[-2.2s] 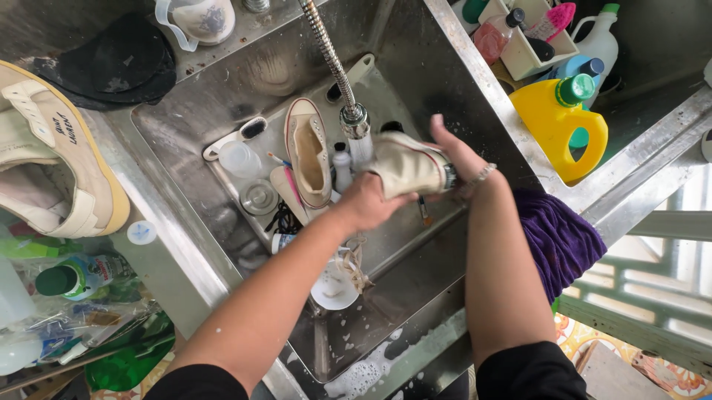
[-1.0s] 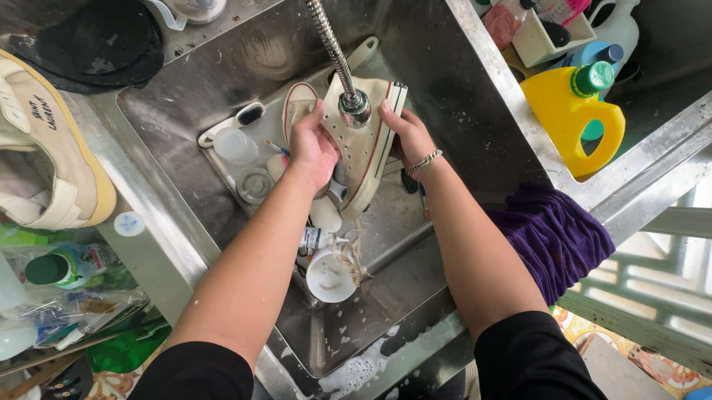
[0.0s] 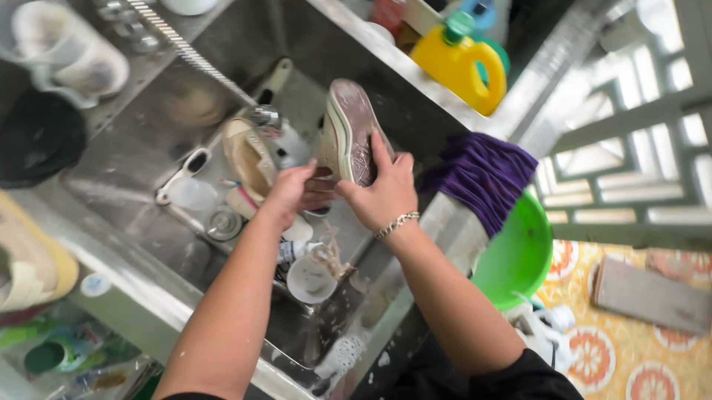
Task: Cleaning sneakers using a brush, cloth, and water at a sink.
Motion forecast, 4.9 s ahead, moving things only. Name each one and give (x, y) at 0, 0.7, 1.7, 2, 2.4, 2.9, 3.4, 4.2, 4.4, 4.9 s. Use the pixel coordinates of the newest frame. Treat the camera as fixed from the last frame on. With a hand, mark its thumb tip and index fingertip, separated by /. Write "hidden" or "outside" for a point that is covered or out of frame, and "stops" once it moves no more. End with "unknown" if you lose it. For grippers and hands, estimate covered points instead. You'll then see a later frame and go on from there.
cream high-top canvas sneaker: (350, 133) (528, 280) (469, 301) (469, 301) hidden hidden hidden hidden hidden hidden
cream shoelace: (328, 256) (328, 256) (324, 292) (320, 278) (307, 320) (323, 214) (428, 145) (392, 151) (413, 156) (369, 205)
cream shoelace: hidden hidden hidden hidden hidden hidden (302, 284) (233, 241) (248, 275) (209, 250)
left hand: (313, 161)/(329, 173) (267, 242)/(268, 233) (320, 299)/(319, 282) (307, 290)/(325, 270) (286, 356)/(297, 338) (318, 322)/(301, 271) (222, 251)/(241, 246) (229, 240)/(208, 258) (189, 256)/(188, 249) (329, 253)/(304, 209)
right hand: (342, 190)/(379, 132) (533, 291)/(528, 293) (529, 255)/(536, 246) (522, 242)/(525, 235) (288, 325)/(262, 297) (395, 277)/(295, 257) (510, 115)/(452, 163) (408, 127)/(405, 142) (450, 115)/(438, 131) (404, 156)/(369, 182)

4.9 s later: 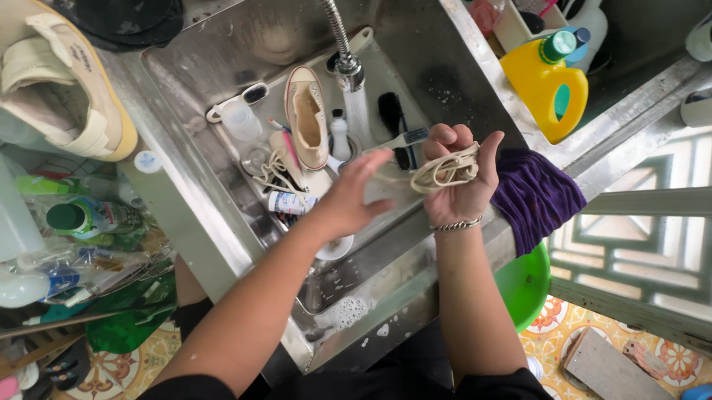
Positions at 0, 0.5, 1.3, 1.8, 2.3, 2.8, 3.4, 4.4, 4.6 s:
cream shoelace: (447, 170) (346, 188) (337, 210) (332, 223) hidden hidden hidden (324, 136) (326, 138)
white-handled scrub brush: (400, 140) (400, 140) (400, 140) (400, 140) (400, 140) (400, 140) (400, 140) (404, 137) (413, 133)
left hand: (391, 203)/(388, 154) (325, 173)/(344, 144) (287, 152)/(288, 138) (307, 149)/(308, 137) (332, 146)/(354, 122) (348, 172)/(381, 158) (342, 171)/(377, 144) (297, 113)/(313, 140) (308, 110)/(331, 128)
right hand: (504, 133)/(467, 143) (339, 200)/(347, 152) (340, 251)/(337, 250) (334, 233)/(328, 222) (316, 181)/(332, 144) (344, 174)/(341, 125) (314, 207)/(307, 157) (386, 135)/(389, 147) (398, 140)/(406, 142)

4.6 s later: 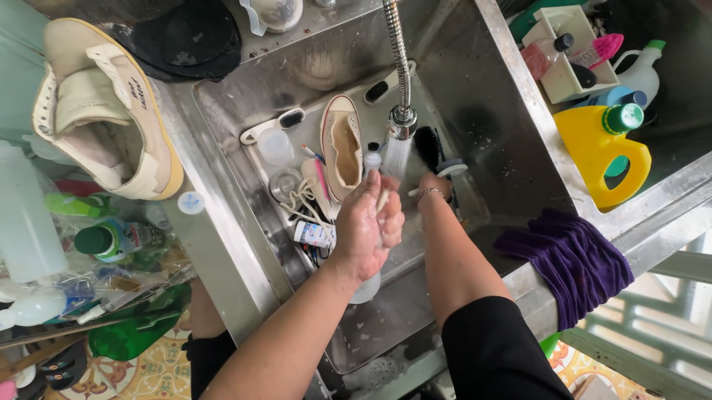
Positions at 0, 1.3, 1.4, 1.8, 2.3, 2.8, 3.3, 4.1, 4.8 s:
cream shoelace: (383, 202) hidden hidden hidden hidden (372, 203) (371, 223) hidden hidden
white-handled scrub brush: (448, 169) (387, 218) (372, 248) (400, 219) (379, 238) (373, 263) (368, 282) (395, 265) (405, 254)
left hand: (367, 169)/(389, 192) (352, 192)/(370, 190) (347, 188)/(357, 180) (371, 202)/(384, 203) (357, 189)/(365, 194) (323, 182)/(371, 159) (352, 185)/(368, 188) (372, 199)/(384, 206) (381, 201)/(393, 210)
right hand: (432, 175)/(439, 177) (390, 258)/(404, 231) (370, 283)/(380, 251) (391, 262)/(401, 229) (381, 267)/(392, 233) (366, 299)/(368, 294) (381, 306)/(366, 291) (390, 305)/(402, 275) (408, 276)/(420, 246)

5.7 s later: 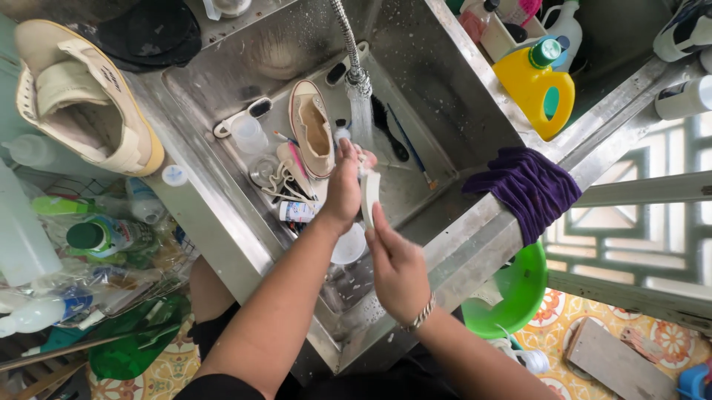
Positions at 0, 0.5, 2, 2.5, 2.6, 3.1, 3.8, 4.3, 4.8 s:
cream shoelace: hidden hidden (358, 159) (365, 154) (364, 148) (363, 127) hidden hidden (369, 131)
white-handled scrub brush: (370, 198) (363, 182) (395, 153) (414, 164) stops
left hand: (344, 143)/(364, 156) (331, 144)/(360, 156) (330, 127)/(352, 133) (337, 108)/(354, 127) (341, 115)/(359, 135) (337, 90)/(344, 77) (368, 70)/(371, 76) stops
right hand: (370, 235)/(376, 205) (365, 215)/(373, 187) (394, 162)/(398, 153) (379, 130)/(347, 136) (380, 128)/(348, 129) (371, 108)/(357, 101) (374, 93)/(357, 101) (372, 112)/(363, 102) (375, 104)/(357, 101)

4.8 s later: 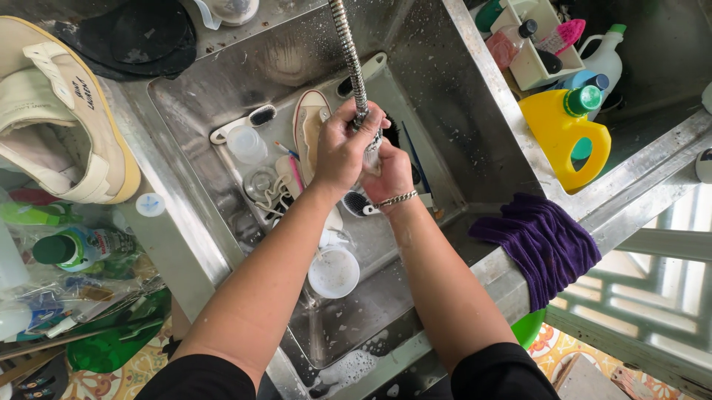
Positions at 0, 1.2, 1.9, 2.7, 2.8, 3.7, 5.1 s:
cream shoelace: (373, 162) hidden hidden (387, 171) (387, 153) (345, 158) (366, 180)
chrome flexible faucet sprayer: (368, 132) (372, 133) (374, 139) (368, 136) (364, 134) (316, 153) (363, 139)
left hand: (376, 111)/(379, 118) (367, 110)/(387, 110) (365, 114)/(383, 115) (348, 111)/(376, 113) (345, 110)/(373, 112) (322, 180)/(330, 180) (348, 129)/(361, 123)
right hand: (382, 133)/(362, 127) (380, 84)/(361, 84) (372, 149)/(363, 151) (423, 127)/(396, 160) (420, 114)/(382, 129) (317, 166)/(316, 132) (385, 138)/(361, 145)

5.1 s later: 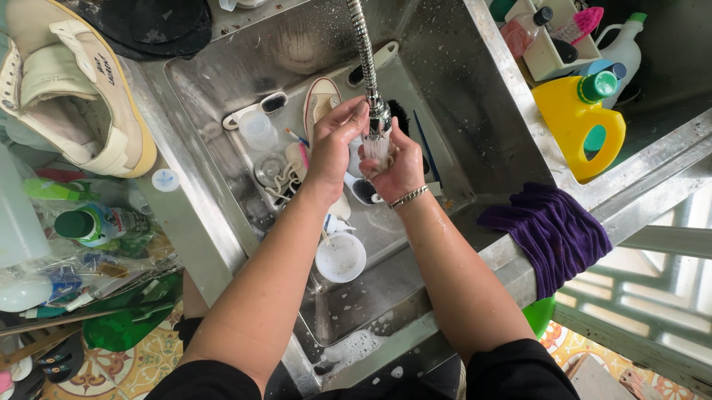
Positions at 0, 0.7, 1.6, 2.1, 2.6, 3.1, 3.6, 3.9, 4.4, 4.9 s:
right hand: (398, 119)/(374, 127) (401, 125)/(376, 126) (394, 120)/(385, 144) (371, 141)/(374, 133) (379, 137)/(369, 138) (378, 133)/(369, 123) (401, 119)/(374, 132) (396, 124)/(371, 124) (395, 122)/(367, 127) (413, 114)/(389, 136)

